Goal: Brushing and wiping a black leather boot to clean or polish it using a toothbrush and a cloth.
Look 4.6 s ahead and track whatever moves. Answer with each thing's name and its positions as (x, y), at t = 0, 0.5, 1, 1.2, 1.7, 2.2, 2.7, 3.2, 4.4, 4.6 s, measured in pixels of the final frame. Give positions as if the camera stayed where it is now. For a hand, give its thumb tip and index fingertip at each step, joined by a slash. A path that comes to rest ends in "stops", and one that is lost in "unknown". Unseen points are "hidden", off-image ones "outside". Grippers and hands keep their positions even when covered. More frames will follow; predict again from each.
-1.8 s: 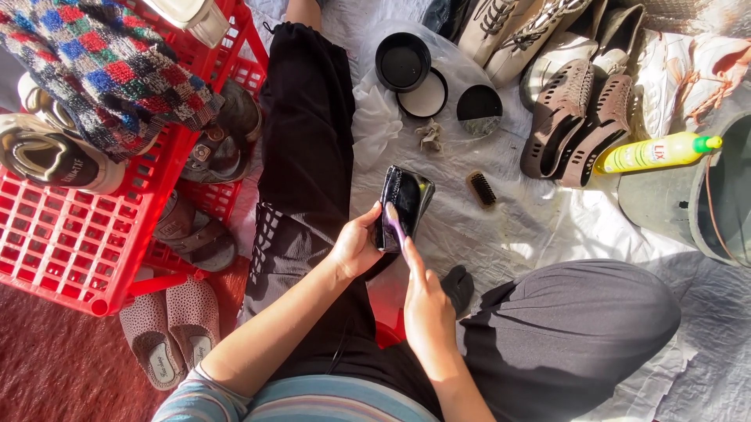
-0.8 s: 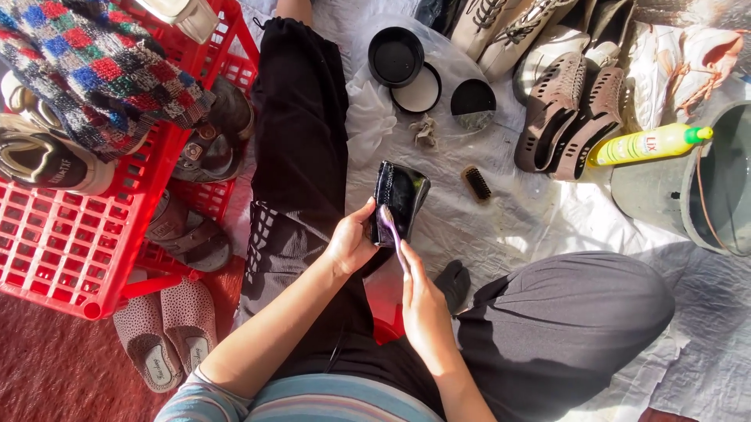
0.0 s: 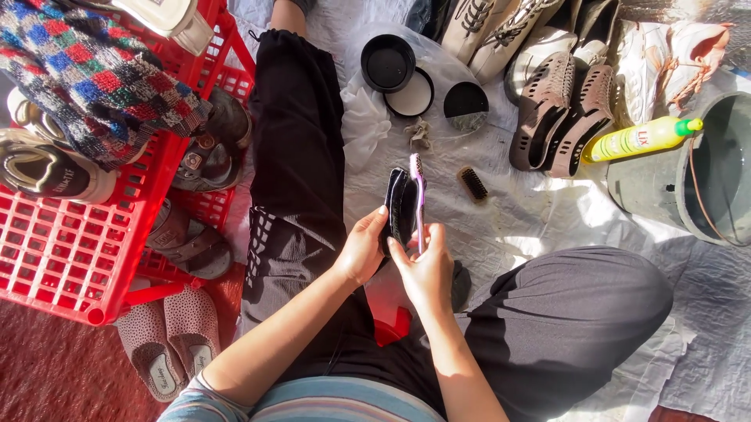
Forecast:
black leather boot: (399, 217) (394, 222) (404, 217) (406, 219) (417, 215) (403, 213) (398, 214) (400, 215) (407, 214) (410, 207)
purple toothbrush: (419, 202) (444, 207) (457, 206) (460, 199) (470, 163) (470, 167) (472, 171) (473, 177) (471, 167) (468, 165)
left hand: (389, 207)/(403, 209) (368, 212)/(369, 213) (412, 245)/(402, 234) (408, 237)/(401, 234) (410, 183)/(410, 187) (399, 170)/(406, 177) (390, 168)/(398, 174) (396, 173)/(397, 181) (416, 195)/(404, 179) (410, 238)/(405, 204)
right hand: (391, 243)/(416, 238) (421, 250)/(431, 248) (432, 245)/(441, 245) (438, 235)/(450, 234) (449, 195)/(460, 193) (441, 189)/(447, 194) (445, 187)/(450, 192) (447, 190)/(450, 196) (443, 187)/(446, 190) (427, 196)/(446, 188)

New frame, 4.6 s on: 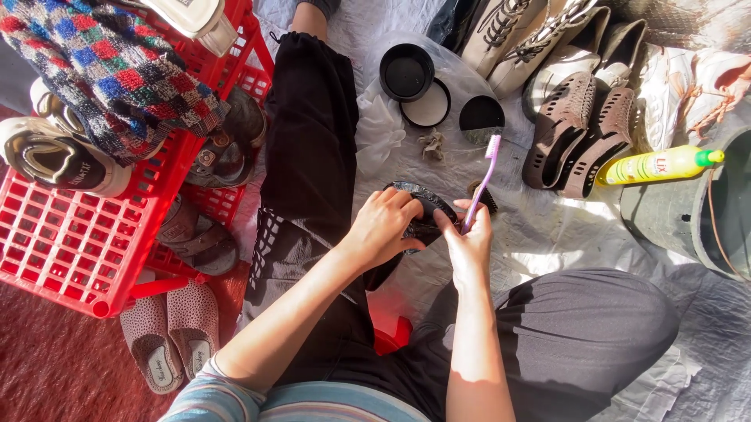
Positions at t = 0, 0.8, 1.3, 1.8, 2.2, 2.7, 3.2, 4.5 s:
black leather boot: (420, 220) (425, 225) (435, 230) (425, 243) (407, 232) (404, 233) stops
purple toothbrush: (482, 183) (486, 187) (478, 190) (499, 174) (481, 176) (433, 214) (436, 215) (408, 218)
left hand: (418, 251)/(415, 218) (406, 239)/(403, 228) (429, 219)/(452, 181) (393, 245)/(424, 231) (384, 223)/(402, 196) (386, 216)/(407, 189) (387, 211)/(413, 190) (379, 212)/(403, 192)
right hand: (438, 210)/(458, 204) (463, 225)/(485, 213) (456, 225)/(482, 210) (460, 217)/(496, 196) (457, 205)/(486, 187) (448, 246)/(443, 229) (447, 251)/(444, 233) (426, 255)/(421, 239)

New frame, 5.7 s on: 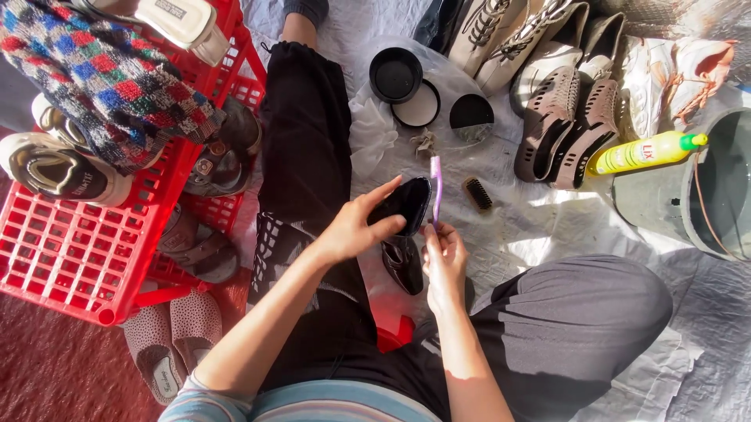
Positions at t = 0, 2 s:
black leather boot: (401, 225) outside
left hand: (407, 223)/(403, 175) outside
right hand: (429, 226)/(429, 224) (419, 228)/(415, 230)

